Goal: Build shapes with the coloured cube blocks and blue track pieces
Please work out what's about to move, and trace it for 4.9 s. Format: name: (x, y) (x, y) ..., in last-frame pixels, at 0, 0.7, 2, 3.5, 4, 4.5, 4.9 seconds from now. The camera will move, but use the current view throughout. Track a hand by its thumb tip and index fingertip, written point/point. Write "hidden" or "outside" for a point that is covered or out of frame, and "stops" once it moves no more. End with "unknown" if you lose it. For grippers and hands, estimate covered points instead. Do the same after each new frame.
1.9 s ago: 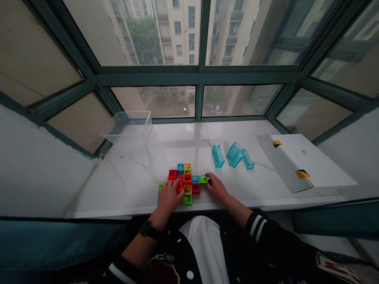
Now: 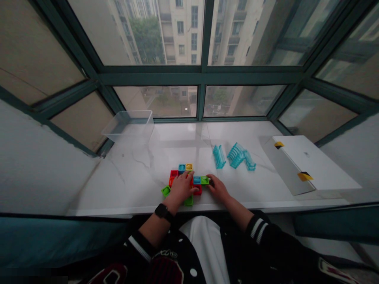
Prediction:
green cube block: (205, 181) (208, 176) (202, 178) (223, 175) stops
left hand: (197, 188)/(195, 172) (198, 185)/(193, 170) (201, 189)/(198, 172) (186, 185)/(189, 177) (187, 185)/(189, 177) (186, 184)/(185, 177) (187, 189)/(185, 178)
right hand: (208, 186)/(206, 177) (210, 179)/(213, 174) (204, 182)/(206, 179) (225, 179)/(222, 172) (225, 180)/(223, 172) (231, 189)/(226, 189) (193, 187)/(190, 173)

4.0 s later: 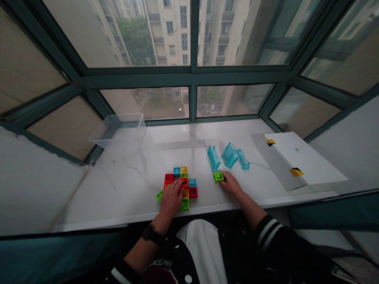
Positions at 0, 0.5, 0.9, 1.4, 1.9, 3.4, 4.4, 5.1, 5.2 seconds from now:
orange cube block: (184, 182) (184, 183) (184, 183) (186, 183) (195, 178) (195, 185) (235, 175) stops
left hand: (182, 189)/(184, 181) (181, 188)/(180, 181) (183, 193)/(181, 182) (183, 194)/(181, 183) (189, 190)/(184, 177) (195, 187)/(192, 181) (172, 194)/(170, 187) (175, 196)/(170, 184) (176, 197)/(170, 183)
right hand: (221, 181)/(218, 173) (227, 190)/(223, 190) (189, 191)/(185, 176) (190, 188)/(187, 178) (197, 182)/(197, 172) (195, 195)/(194, 175) (232, 178)/(238, 170) stops

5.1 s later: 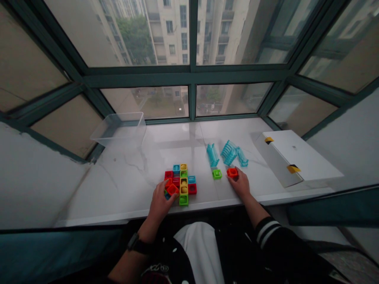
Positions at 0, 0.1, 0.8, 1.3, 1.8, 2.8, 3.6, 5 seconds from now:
orange cube block: (172, 189) (172, 190) (173, 191) (173, 191) (173, 191) (172, 189) (182, 187) (190, 187)
left hand: (175, 192)/(170, 180) (176, 193)/(170, 180) (176, 196)/(172, 187) (176, 195)/(174, 187) (177, 195)/(173, 188) (175, 192)/(172, 186) (184, 193)/(180, 180) (189, 195)/(187, 184)
right hand: (228, 175)/(235, 167) (228, 175)/(236, 167) (223, 177)/(227, 166) (195, 202)/(188, 192) (186, 204)/(178, 193) (186, 206)/(179, 194) (188, 191)/(186, 183) (188, 195)/(189, 176)

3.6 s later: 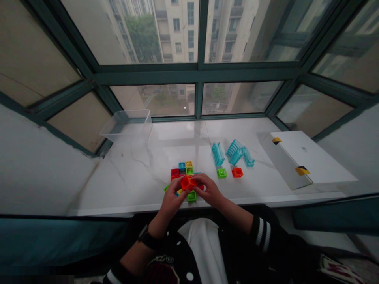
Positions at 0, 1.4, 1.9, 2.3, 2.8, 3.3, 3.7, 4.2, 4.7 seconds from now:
orange cube block: (188, 183) (196, 184) (210, 179) (242, 170) (241, 170) stops
left hand: (189, 190)/(185, 176) (194, 191)/(192, 181) (195, 197)/(195, 181) (190, 199)/(191, 186) stops
right hand: (194, 188)/(191, 180) (193, 192)/(194, 173) (208, 186)/(209, 172) (237, 173)/(243, 165) (237, 172)/(242, 165) (234, 174)/(238, 167) (234, 174)/(237, 167) unknown

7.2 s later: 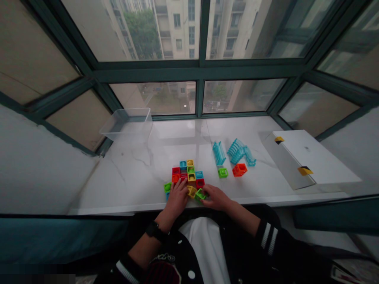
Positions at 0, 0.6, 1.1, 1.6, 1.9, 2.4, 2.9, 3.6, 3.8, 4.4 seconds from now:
green cube block: (201, 195) (206, 187) (205, 184) (199, 186) (199, 184) (202, 184) (206, 184) (229, 173) (227, 170) (225, 169)
left hand: (187, 196)/(190, 193) (189, 191)/(190, 190) (191, 194)/(193, 189) (201, 193)/(196, 180) (200, 194)/(195, 181) (201, 193)/(197, 181) (203, 194)/(201, 181) (214, 186)/(212, 173) (221, 184)/(217, 170) (225, 182)/(222, 170)
right hand: (203, 201)/(204, 196) (209, 187)/(212, 186) (208, 190)/(207, 176) (205, 193)/(200, 182) (204, 191)/(204, 174) (204, 191)/(202, 178) (204, 192)/(203, 179) (223, 177)/(228, 168) (222, 175)/(227, 166) (221, 173)/(225, 166)

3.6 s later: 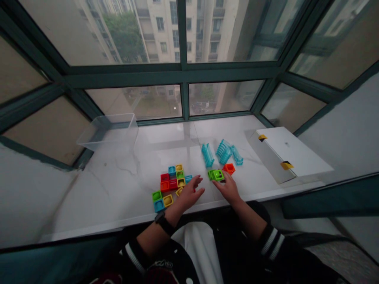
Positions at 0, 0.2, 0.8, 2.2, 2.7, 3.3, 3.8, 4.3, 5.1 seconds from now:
yellow cube block: (168, 200) (168, 200) (168, 200) (168, 200) (168, 200) (168, 201) (169, 201) (170, 196) (184, 189)
left hand: (204, 190)/(201, 176) (211, 186)/(206, 172) (215, 184)/(211, 172) (214, 183)/(207, 171) (173, 186)/(173, 182) (177, 198)/(176, 191) (168, 205)/(169, 197) (170, 201)/(170, 192) (184, 199)/(180, 188)
right hand: (213, 180)/(217, 170) (211, 178)/(216, 168) (211, 175)/(214, 167) (211, 175)/(215, 167) (210, 174)/(215, 166) (216, 188)/(218, 181) (194, 194)/(187, 188) (190, 203)/(182, 195) (187, 194)/(185, 181)

